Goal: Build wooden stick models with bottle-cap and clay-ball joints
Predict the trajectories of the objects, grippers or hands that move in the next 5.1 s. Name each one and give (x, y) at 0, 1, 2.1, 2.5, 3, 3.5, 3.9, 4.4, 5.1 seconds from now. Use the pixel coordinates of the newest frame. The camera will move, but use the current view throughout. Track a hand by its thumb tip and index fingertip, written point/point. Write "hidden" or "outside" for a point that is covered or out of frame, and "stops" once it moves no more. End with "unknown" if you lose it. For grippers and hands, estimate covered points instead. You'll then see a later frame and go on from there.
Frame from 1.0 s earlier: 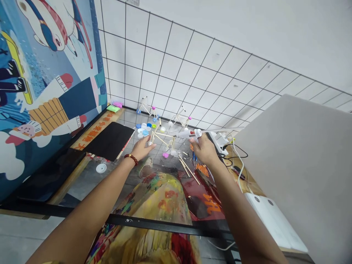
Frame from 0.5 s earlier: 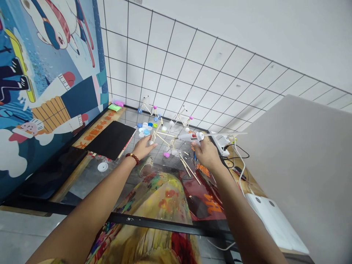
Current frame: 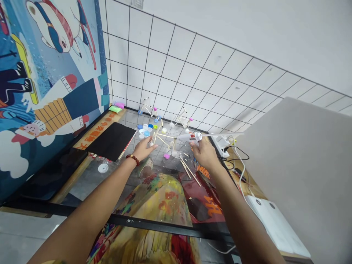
white hot glue gun: (192, 138) (196, 136) (214, 140) (218, 148) (212, 150) stops
pink clay lump: (167, 156) (167, 156) (167, 156) (167, 156) (167, 156) (167, 156) (167, 156) (167, 156) (161, 168)
left hand: (156, 146)/(155, 139) (156, 145)/(155, 139) (157, 146)/(153, 136) (157, 147)/(152, 135) (157, 145)/(151, 134) (156, 142)/(153, 137) (156, 143)/(152, 136) (158, 152)/(153, 135) (139, 132)/(132, 120)
right hand: (192, 143)/(194, 139) (195, 142)/(197, 137) (211, 142)/(208, 143) (211, 151)/(215, 148) (207, 157)/(214, 154) (199, 163)/(209, 154) (178, 150)/(177, 145) (175, 152)/(177, 146) (168, 159)/(168, 156)

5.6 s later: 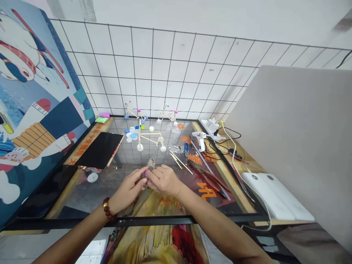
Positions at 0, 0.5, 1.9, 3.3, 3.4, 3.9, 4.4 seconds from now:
pink clay lump: (146, 177) (150, 175) (157, 170) hidden hidden hidden hidden
left hand: (147, 179)/(150, 168) (153, 170)/(148, 178) (157, 162)/(158, 171) (167, 174)/(193, 163) (159, 171)/(186, 156) unknown
right hand: (147, 181)/(147, 176) (146, 180)/(148, 172) (156, 171)/(156, 165) (171, 221)/(187, 164) (153, 230)/(169, 176) (138, 260)/(154, 194) (151, 235)/(174, 172)

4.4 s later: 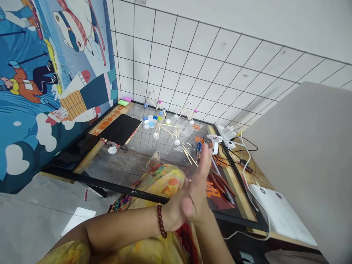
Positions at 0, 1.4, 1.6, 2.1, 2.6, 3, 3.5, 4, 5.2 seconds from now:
left hand: (186, 185)/(208, 173) (159, 138)/(154, 122) (160, 136)/(155, 124) (161, 141)/(157, 125) (159, 139)/(156, 125) (159, 138)/(156, 124) (158, 137)/(155, 124) (159, 140)/(156, 124) (157, 134)/(152, 119)
right hand: (176, 200)/(204, 155) (185, 140)/(184, 137) (185, 140)/(184, 138) (179, 143)/(182, 138) (178, 144)/(180, 139) (178, 144)/(180, 139) (177, 144)/(180, 139) (178, 144)/(180, 139) (188, 138)/(191, 135)

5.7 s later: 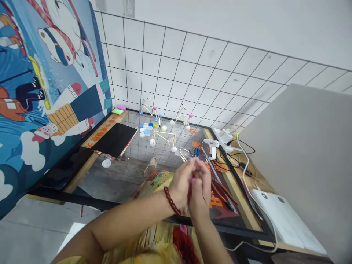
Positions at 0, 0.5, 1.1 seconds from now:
right hand: (196, 177)/(197, 161) (148, 213)/(157, 172) (182, 153)/(182, 148)

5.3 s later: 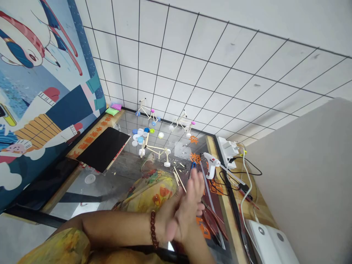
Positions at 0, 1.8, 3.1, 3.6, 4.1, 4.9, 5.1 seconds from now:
pink clay lump: hidden hidden (184, 196) (179, 191) (182, 196) (193, 200) (192, 198)
left hand: (183, 193)/(198, 188) (182, 175)/(189, 166) (173, 171)/(183, 165) (179, 169)/(189, 162) (183, 166)/(186, 158) (188, 188)/(193, 171) (193, 193)/(195, 167)
right hand: (162, 232)/(188, 183) (179, 214)/(198, 179) (198, 186)/(219, 171) (182, 190)/(202, 166) (196, 200)/(197, 169) (213, 182)/(223, 165) (208, 187)/(219, 169)

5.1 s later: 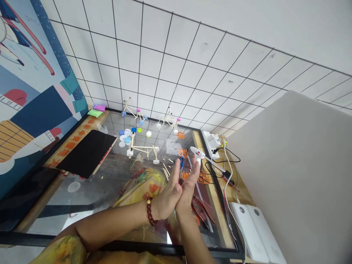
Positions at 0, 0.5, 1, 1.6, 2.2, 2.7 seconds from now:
pink clay lump: (179, 190) (176, 186) (174, 182) (176, 182) (172, 178) (180, 174)
left hand: (178, 185)/(181, 161) (175, 179)/(175, 156) (171, 170)/(172, 157) (168, 162)/(181, 159) (167, 158)/(181, 161) (181, 174)/(178, 170)
right hand: (193, 177)/(202, 160) (188, 169)/(200, 158) (187, 168)/(201, 156) (191, 167)/(199, 153) (174, 182)/(174, 176) (179, 181)/(183, 170)

